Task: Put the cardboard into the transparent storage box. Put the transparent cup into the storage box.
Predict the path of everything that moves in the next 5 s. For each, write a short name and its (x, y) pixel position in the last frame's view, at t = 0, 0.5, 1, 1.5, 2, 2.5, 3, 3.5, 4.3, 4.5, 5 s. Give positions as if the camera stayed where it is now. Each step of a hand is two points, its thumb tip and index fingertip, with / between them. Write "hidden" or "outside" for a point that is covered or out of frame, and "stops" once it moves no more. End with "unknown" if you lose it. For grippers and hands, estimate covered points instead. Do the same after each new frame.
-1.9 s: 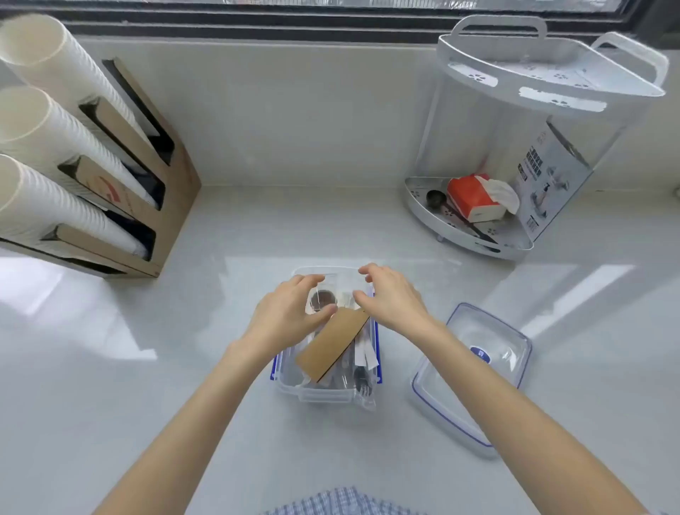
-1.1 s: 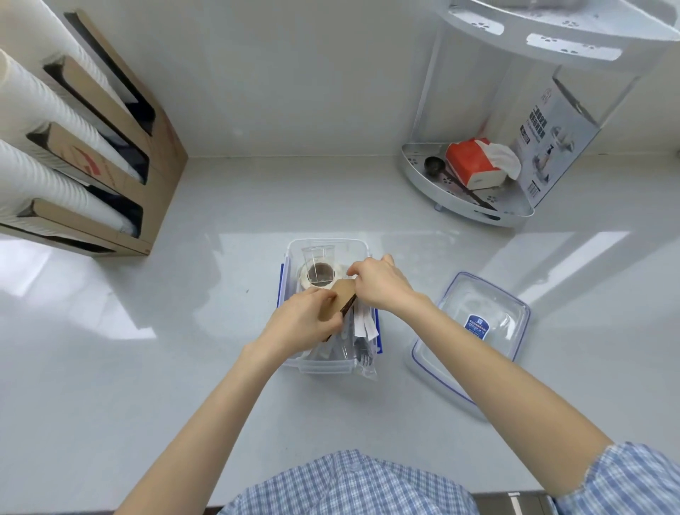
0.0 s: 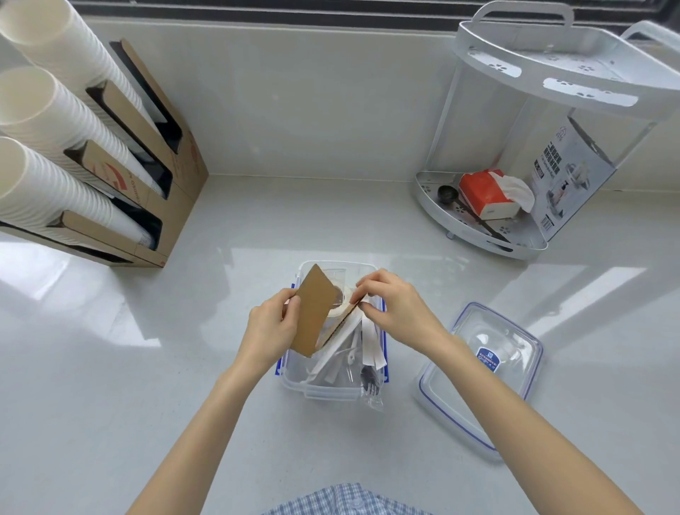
brown cardboard sleeve: (311, 309) (340, 328) (326, 310) (298, 311) (290, 319) (295, 321) (296, 333) (299, 315) stops
brown cardboard sleeve: (342, 324) (354, 316) (328, 312) (299, 311) (292, 319) (298, 320) (298, 332) hidden hidden hidden hidden
small transparent cup: (334, 287) (334, 287) (334, 287) (334, 287) (334, 287) (334, 287) (334, 287) (334, 287) (339, 280) (339, 275) (321, 304)
small transparent cup: hidden hidden hidden hidden hidden hidden hidden (318, 335) (325, 334) (318, 334) (315, 321)
left hand: (292, 293)/(304, 295) (340, 303)/(355, 302) (321, 310)/(327, 296) (286, 297)/(293, 293) (286, 310)/(293, 297) (298, 319)/(301, 309) (299, 337)/(296, 309) (322, 339)/(312, 312) (329, 360)/(316, 315) (326, 337)/(311, 295) (331, 328)/(307, 285)
right hand: (361, 301)/(350, 302) (350, 305)/(342, 294) (351, 296)/(349, 271) (324, 301)/(316, 275) (321, 315)/(297, 289) (316, 319)/(295, 289) (313, 326)/(295, 311) (338, 279)/(339, 250) (346, 280)/(344, 282) (351, 274)/(350, 277) (329, 311)/(324, 294)

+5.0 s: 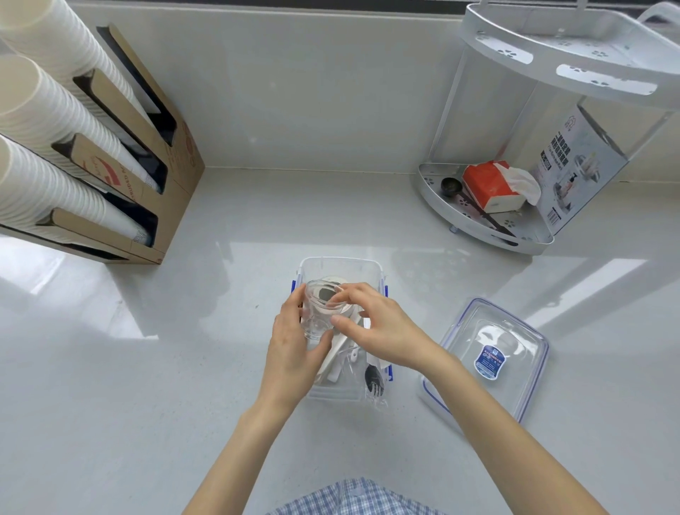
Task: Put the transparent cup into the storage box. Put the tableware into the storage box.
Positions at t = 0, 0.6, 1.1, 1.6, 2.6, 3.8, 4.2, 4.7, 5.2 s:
small transparent cup: (323, 304) (299, 308) (303, 306) (318, 313) (324, 317) (302, 317) (318, 334) (325, 356) (325, 357)
small transparent cup: (318, 321) (297, 317) (301, 315) (315, 322) (323, 324) (302, 322) (317, 339) (324, 361) (324, 362)
small transparent cup: hidden (346, 356) (337, 289) (323, 274) (325, 311) (303, 311) (319, 328) (326, 350) (326, 351)
wrapped black plastic spork: (373, 376) (373, 376) (373, 376) (373, 376) (373, 376) (371, 380) (373, 375) (376, 368) (379, 363)
bunch of white wrapped utensils: (344, 354) (344, 354) (344, 354) (344, 354) (344, 354) (345, 336) (355, 327) (361, 333) (361, 333)
left hand: (333, 328)/(308, 284) (313, 327)/(281, 284) (319, 324)/(286, 280) (331, 331)/(303, 282) (338, 345)/(324, 279) (319, 343)/(294, 281) (335, 356)/(315, 294) (339, 365)/(323, 312) (324, 347)/(322, 307)
right hand: (332, 311)/(326, 293) (347, 340)/(334, 337) (355, 282)/(350, 270) (339, 276)/(330, 268) (334, 298)/(318, 286) (349, 358)/(328, 352) (350, 354)/(347, 352) (336, 343)/(331, 328) (340, 315)/(330, 294)

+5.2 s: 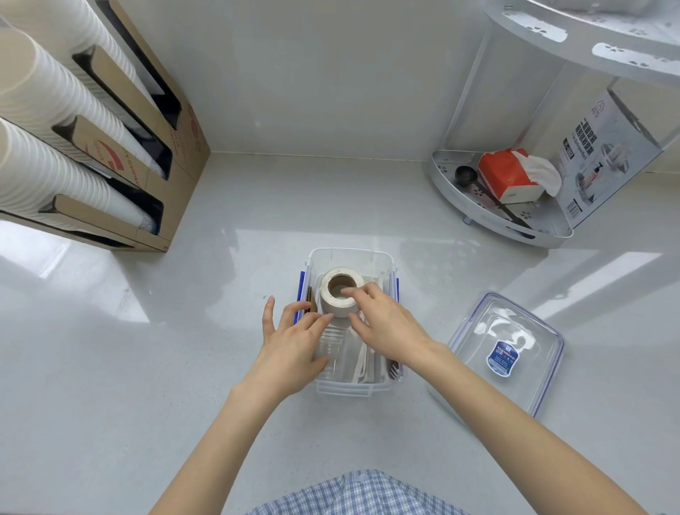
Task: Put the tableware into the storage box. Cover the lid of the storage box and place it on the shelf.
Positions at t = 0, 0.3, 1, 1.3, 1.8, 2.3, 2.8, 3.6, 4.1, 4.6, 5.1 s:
wrapped black plastic spork: (393, 366) (393, 366) (393, 366) (386, 352) (395, 327) (370, 287) (363, 325) (358, 331) (361, 345) stops
left hand: (333, 341)/(332, 300) (336, 346)/(334, 322) (341, 318)/(341, 293) (370, 321)/(371, 299) (388, 326)/(389, 300) (373, 293)/(369, 290) (363, 305)/(362, 274) (346, 313)/(353, 301) (305, 317)/(293, 289) (308, 333)/(304, 305) (308, 336)/(301, 307)
right hand: (350, 309)/(340, 286) (345, 305)/(333, 289) (367, 293)/(373, 276) (373, 350)/(387, 321) (387, 312)/(383, 308) (373, 254)/(366, 251) (377, 293)/(362, 281) (372, 294)/(356, 283) (392, 297)/(388, 274) (398, 328)/(394, 299) (400, 330)/(397, 304)

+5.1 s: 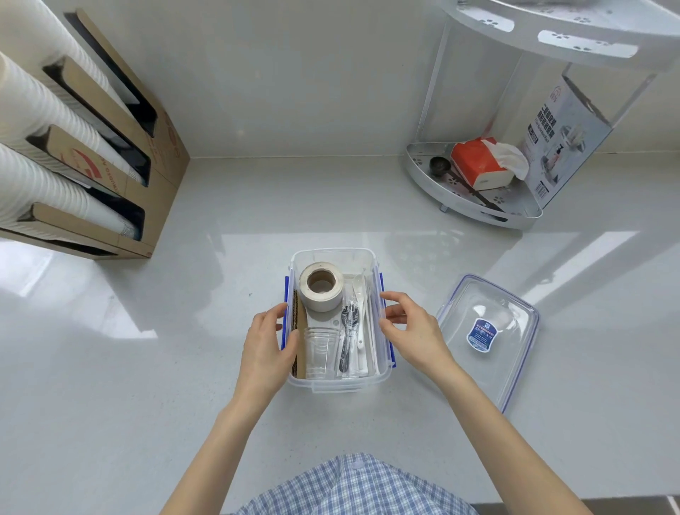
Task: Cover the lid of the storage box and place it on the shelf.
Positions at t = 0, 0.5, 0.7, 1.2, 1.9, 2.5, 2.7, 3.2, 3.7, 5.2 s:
clear lid with blue trim: (480, 339) (480, 339) (480, 339) (483, 342) (476, 297) (340, 307) (332, 312) stops
left hand: (292, 326)/(285, 299) (354, 301)/(360, 278) (410, 301)/(415, 277) (461, 348)/(443, 317) (438, 298)/(437, 270) (297, 330)/(297, 297) (292, 341)/(286, 307) (298, 333)/(283, 307) (298, 332)/(286, 310) (297, 332)/(278, 314)
right hand: (381, 313)/(377, 289) (449, 316)/(442, 298) (485, 329)/(483, 309) (504, 362)/(528, 345) (498, 311)/(515, 291) (380, 317)/(381, 289) (372, 323)/(373, 293) (375, 324)/(383, 294) (372, 324)/(380, 307) (376, 322)/(386, 298)

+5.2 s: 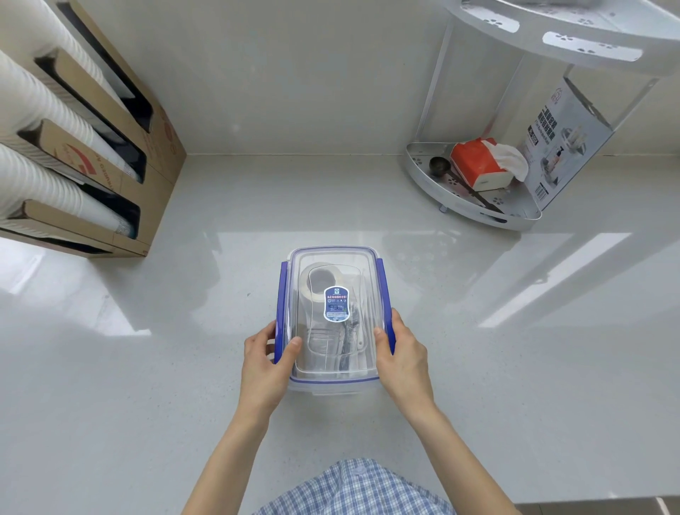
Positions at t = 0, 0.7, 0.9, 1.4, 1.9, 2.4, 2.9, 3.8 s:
clear storage box with blue latches: (335, 324) (335, 324) (337, 324) (372, 267) (492, 119) outside outside outside
clear lid with blue trim: (336, 313) (336, 314) (338, 315) (375, 256) (499, 86) outside outside outside
white label roll: (322, 284) (322, 284) (322, 284) (344, 235) (431, 77) hidden hidden hidden
left hand: (297, 334)/(278, 315) (299, 333)/(284, 314) (300, 333)/(286, 313) (344, 286)/(317, 263) (441, 110)/(417, 108) outside outside outside
right hand: (377, 324)/(387, 299) (376, 327)/(391, 306) (372, 334)/(389, 314) (425, 268)/(413, 260) (590, 78)/(575, 58) outside outside outside

